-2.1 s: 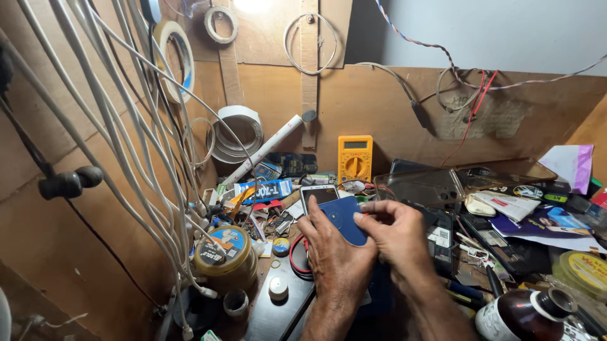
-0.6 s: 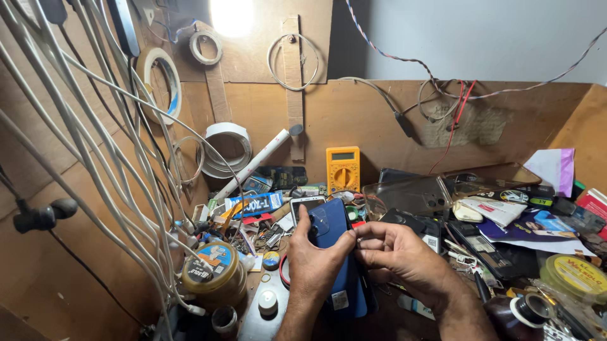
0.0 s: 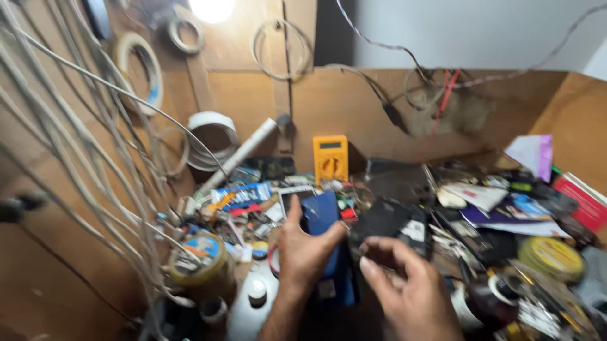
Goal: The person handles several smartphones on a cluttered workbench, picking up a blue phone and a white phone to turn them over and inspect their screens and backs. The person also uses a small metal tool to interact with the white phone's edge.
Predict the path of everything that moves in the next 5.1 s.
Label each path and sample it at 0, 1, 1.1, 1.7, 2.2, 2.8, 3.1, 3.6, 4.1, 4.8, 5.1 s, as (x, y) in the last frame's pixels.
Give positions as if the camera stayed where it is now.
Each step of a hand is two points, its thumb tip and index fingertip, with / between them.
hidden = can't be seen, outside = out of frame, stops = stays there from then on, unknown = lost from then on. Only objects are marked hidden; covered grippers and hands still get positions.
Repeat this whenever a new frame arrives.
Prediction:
dark blue smartphone: (328, 248) (296, 246) (295, 246) (295, 246) (295, 247) (297, 249) (298, 241) (417, 269) (418, 275) stops
brown bottle: (486, 303) (371, 260) (353, 250) (349, 239) (355, 239) stops
thin black plastic sheet: (381, 224) (381, 224) (381, 224) (381, 224) (381, 224) (385, 221) (434, 202) (457, 214) (539, 215) (498, 219) (493, 204)
left hand: (340, 224)/(302, 197) (310, 213)/(296, 203) (308, 214)/(293, 202) (309, 215)/(294, 203) (311, 216)/(296, 203) (310, 215)/(298, 204) (301, 207)/(291, 184) (439, 253)/(392, 184) (439, 259)/(376, 218) (446, 256)/(371, 221) (449, 263)/(372, 214)
right hand: (372, 271)/(371, 254) (345, 275)/(373, 244) (333, 261)/(357, 230) (328, 259)/(359, 219) (400, 230)/(411, 230) (390, 216)/(400, 219) (439, 193)/(445, 195) (433, 230)/(449, 244) (468, 241)/(469, 237) (437, 245)/(440, 247) (436, 241)/(435, 241)

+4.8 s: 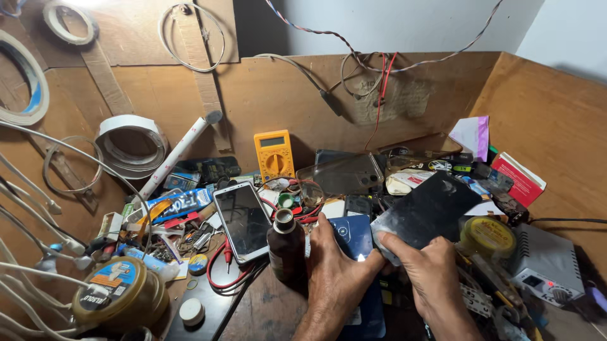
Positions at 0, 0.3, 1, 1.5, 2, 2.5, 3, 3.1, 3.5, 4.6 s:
thin black plastic sheet: (427, 212) (422, 196) (414, 191) (407, 188) (399, 183) (410, 192) (405, 186) (404, 185) (399, 183) (396, 197)
left hand: (388, 249)/(315, 218) (391, 256)/(315, 211) (388, 255)/(317, 216) (377, 260)/(318, 216) (375, 259)/(316, 217) (375, 260)/(315, 217) (377, 261)/(314, 214) (374, 261)/(314, 218) (374, 263)/(313, 220) (380, 259)/(308, 209)
right hand: (381, 236)/(386, 237) (380, 232)/(381, 232) (378, 228)/(379, 230) (376, 225)/(378, 226) (373, 223)/(376, 225) (375, 228)/(377, 230) (372, 225)/(375, 229) (371, 224)/(375, 227) (369, 224)/(372, 226) (391, 203)/(387, 211)

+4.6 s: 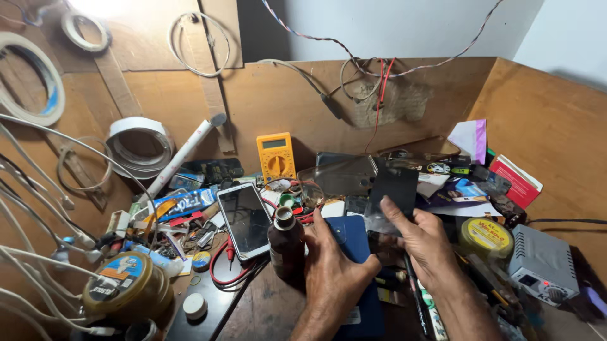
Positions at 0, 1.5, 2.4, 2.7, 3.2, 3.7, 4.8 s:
dark blue smartphone: (354, 273) (343, 224) (325, 225) (322, 236) stops
white smartphone with light blue back: (246, 221) (246, 221) (246, 221) (246, 221) (246, 221) (243, 219) (274, 310)
brown bottle: (286, 245) (286, 245) (286, 245) (286, 245) (286, 245) (286, 243) (280, 230)
thin black plastic sheet: (392, 199) (360, 165) (366, 176) stops
left hand: (375, 258)/(307, 209) (356, 210)/(305, 182) (351, 219)/(314, 190) (380, 241)/(365, 207) (206, 216)/(193, 210) (241, 215)/(224, 211) (245, 288)/(253, 285)
right hand: (386, 204)/(383, 212) (418, 199)/(416, 204) (401, 226)/(408, 222) (397, 239)/(406, 228) (340, 234)/(353, 219) (268, 256)/(296, 222) (297, 278)/(294, 277)

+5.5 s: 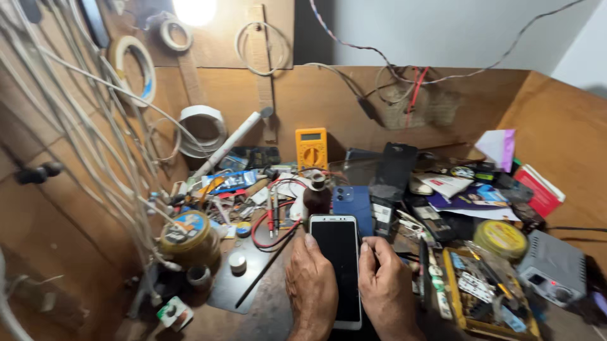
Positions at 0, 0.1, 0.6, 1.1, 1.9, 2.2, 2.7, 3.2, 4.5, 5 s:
white smartphone with light blue back: (336, 271) (345, 271) (348, 275) (349, 281) (346, 284) (351, 285) (340, 279) (336, 279) (338, 271) (272, 251)
pale blue phone case: hidden hidden hidden hidden hidden hidden hidden hidden (338, 311) (332, 280)
left hand: (309, 237)/(313, 245) (316, 234)/(322, 246) (324, 237)/(329, 250) (323, 241)/(330, 258) (351, 239)/(333, 256) (357, 242)/(336, 259) (376, 296)/(353, 236) (376, 296)/(350, 242) (371, 279)/(349, 226) (269, 209)/(253, 184)
right hand: (365, 246)/(365, 245) (370, 245)/(372, 238) (373, 231)/(371, 221) (371, 241)/(360, 236) (367, 246)/(357, 238) (372, 246)/(361, 240) (367, 247)/(363, 229) (369, 250)/(365, 233) (371, 250)/(371, 236) (368, 252)/(368, 241)

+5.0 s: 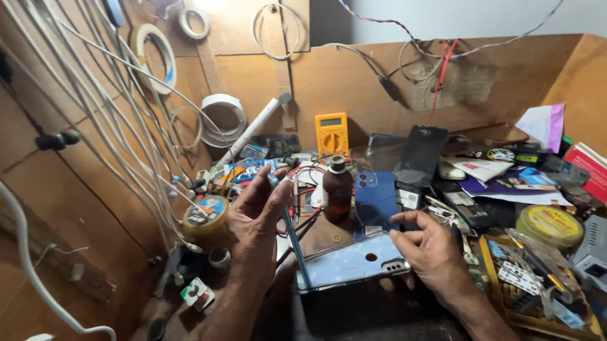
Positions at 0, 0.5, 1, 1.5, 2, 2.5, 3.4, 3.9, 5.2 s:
white smartphone with light blue back: (290, 232) (275, 222) (294, 227) (293, 248) (294, 253) (311, 249) (324, 250) (297, 223) (299, 228)
pale blue phone case: (353, 262) (350, 255) (346, 265) (356, 270) (330, 283) stops
small metal SIM ejector tool: hidden hidden hidden hidden hidden hidden hidden (439, 204) (457, 190)
left hand: (286, 188)/(270, 164) (244, 180)/(233, 161) (266, 184)/(269, 162) (265, 199)/(295, 184) (255, 206)/(282, 197) (263, 197)/(328, 209) (319, 252)/(331, 227) (295, 225)/(294, 208) (297, 225)/(302, 209)
right hand: (392, 236)/(391, 225) (390, 234)/(390, 229) (386, 238)/(385, 228) (376, 236)/(379, 231) (299, 285)/(309, 262) (350, 247)/(338, 229) (445, 217)/(448, 205) (445, 218)/(451, 207) (462, 192)/(463, 189)

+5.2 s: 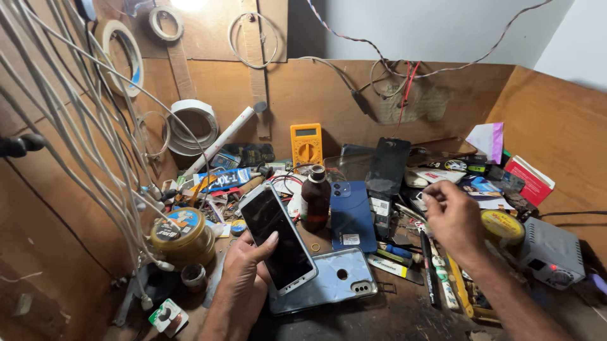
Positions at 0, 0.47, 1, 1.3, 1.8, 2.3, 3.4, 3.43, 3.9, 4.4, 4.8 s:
small metal SIM ejector tool: (421, 196) (331, 236) (310, 249) (311, 248) (311, 244) (327, 241) (321, 247) (322, 246) (317, 249) stops
left hand: (275, 235)/(279, 219) (271, 233)/(271, 218) (271, 233)/(268, 220) (269, 233)/(267, 223) (271, 233)/(271, 217) (272, 233)/(269, 221) (279, 236)/(273, 212) stops
right hand: (426, 198)/(426, 195) (342, 238)/(337, 231) (317, 250)/(317, 247) (320, 251)/(319, 243) (316, 246)/(314, 239) (333, 232)/(329, 230) (332, 242)/(329, 237) (332, 242)/(329, 235) (326, 249)/(323, 239) (326, 249)/(324, 241) (318, 261)/(317, 235)

